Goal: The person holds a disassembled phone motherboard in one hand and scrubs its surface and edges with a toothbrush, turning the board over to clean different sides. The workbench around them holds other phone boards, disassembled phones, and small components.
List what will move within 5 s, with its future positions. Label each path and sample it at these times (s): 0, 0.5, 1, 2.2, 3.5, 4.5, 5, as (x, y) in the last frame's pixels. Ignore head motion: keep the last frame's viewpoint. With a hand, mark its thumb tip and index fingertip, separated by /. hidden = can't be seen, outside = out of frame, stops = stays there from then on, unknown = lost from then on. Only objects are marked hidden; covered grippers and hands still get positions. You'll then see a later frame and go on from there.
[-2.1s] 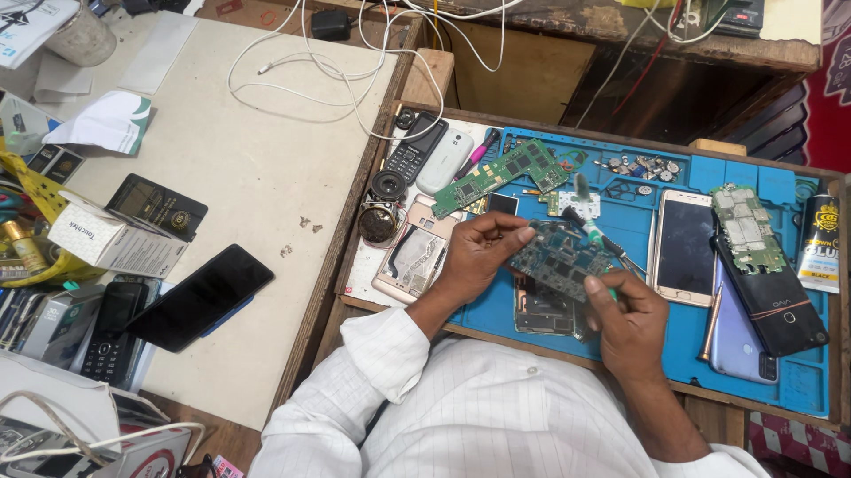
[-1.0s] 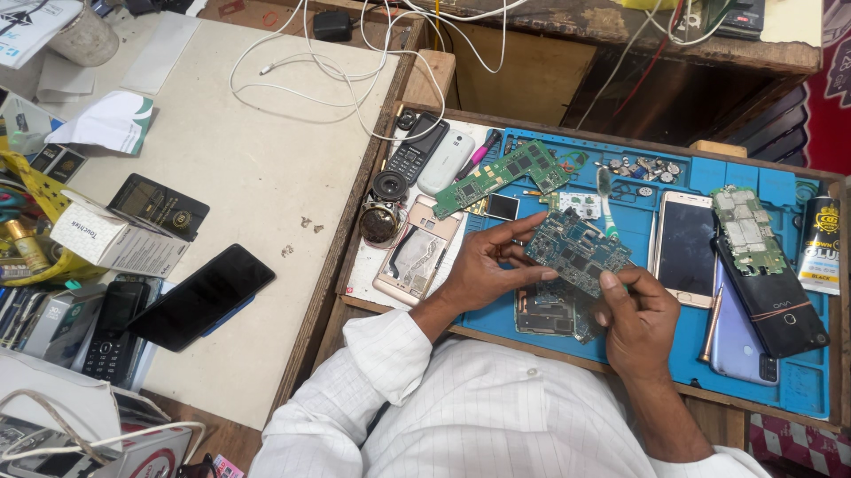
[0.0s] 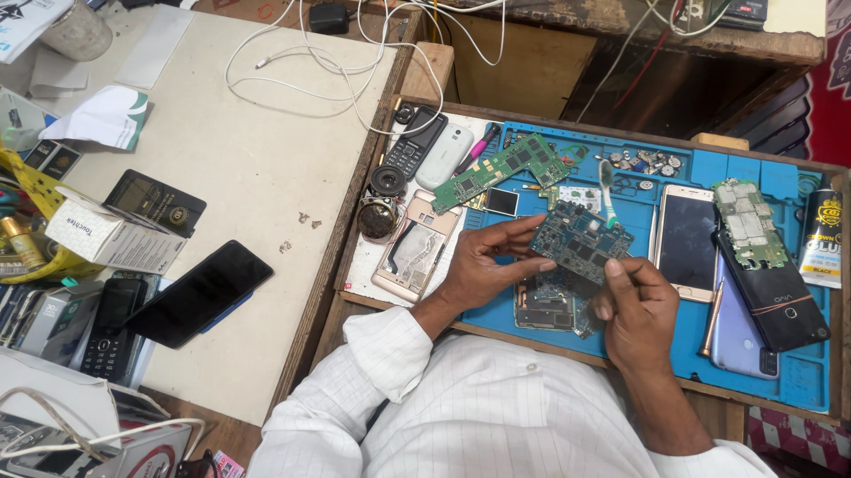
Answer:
dark blue-green phone motherboard: (580, 243) (583, 240) (584, 240) (571, 255) (578, 250) (569, 239) (560, 255)
green and white toothbrush: (613, 224) (614, 223) (615, 223) (614, 226) (626, 223) (600, 229) (599, 234)
left hand: (543, 268)/(544, 218) (540, 260)/(540, 227) (536, 256)/(537, 234) (529, 242)/(527, 239) (527, 232)/(538, 220) (520, 225)/(527, 220) (521, 225)/(529, 224)
right hand: (613, 266)/(606, 272) (617, 264)/(610, 274) (619, 266)/(611, 275) (610, 271)/(603, 273) (616, 268)/(610, 272) (600, 275)/(591, 278) (598, 277)/(591, 285)

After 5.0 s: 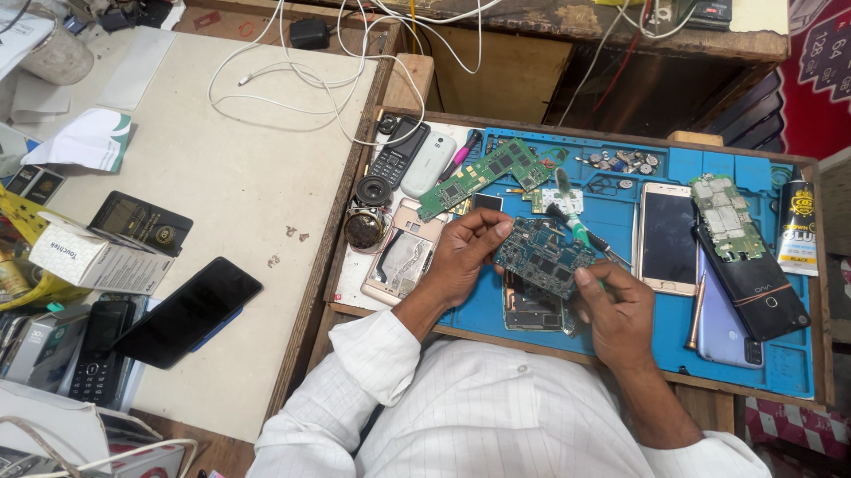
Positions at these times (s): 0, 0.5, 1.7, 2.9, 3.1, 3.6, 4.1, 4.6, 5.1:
dark blue-green phone motherboard: (544, 256) (558, 259) (565, 263) (562, 281) (561, 281) (561, 256) (559, 252) stops
left hand: (505, 227)/(513, 227) (514, 241)/(524, 232) (541, 302)/(543, 223) (543, 321)/(555, 242) (544, 322)/(554, 242) (533, 278)/(536, 217) (525, 266)/(526, 215) (530, 271)/(529, 214) (543, 308)/(525, 207)
right hand: (582, 275)/(576, 284) (592, 271)/(588, 283) (608, 261)/(591, 276) (602, 264)/(588, 274) (600, 265)/(586, 275) (598, 271)/(585, 276) (590, 272)/(579, 278) stops

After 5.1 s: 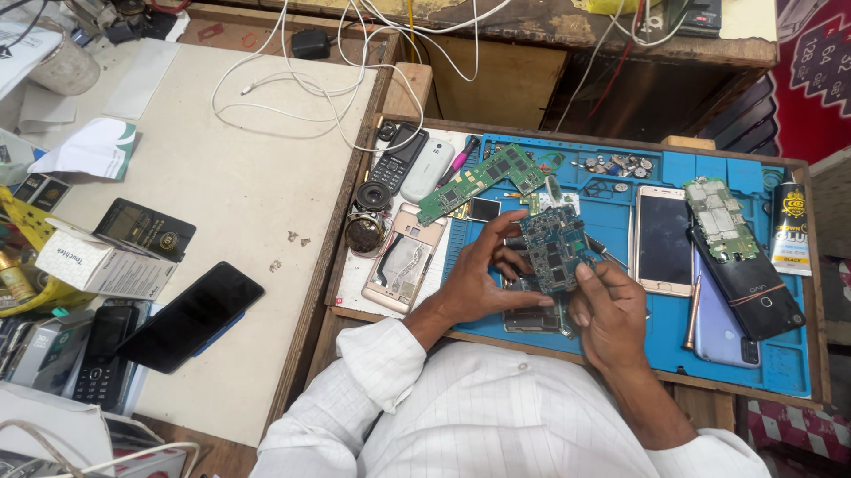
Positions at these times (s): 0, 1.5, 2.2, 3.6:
dark blue-green phone motherboard: (557, 248) (553, 258) (546, 265) (541, 267)
green and white toothbrush: (576, 236) (569, 243) (560, 246) (556, 247)
left hand: (543, 309)/(523, 210) (538, 315)/(525, 219) (534, 322)/(526, 221) (533, 326)/(535, 223)
right hand: (585, 270)/(576, 278) (582, 274)/(575, 290) (577, 278)/(569, 293) (574, 281)/(569, 302)

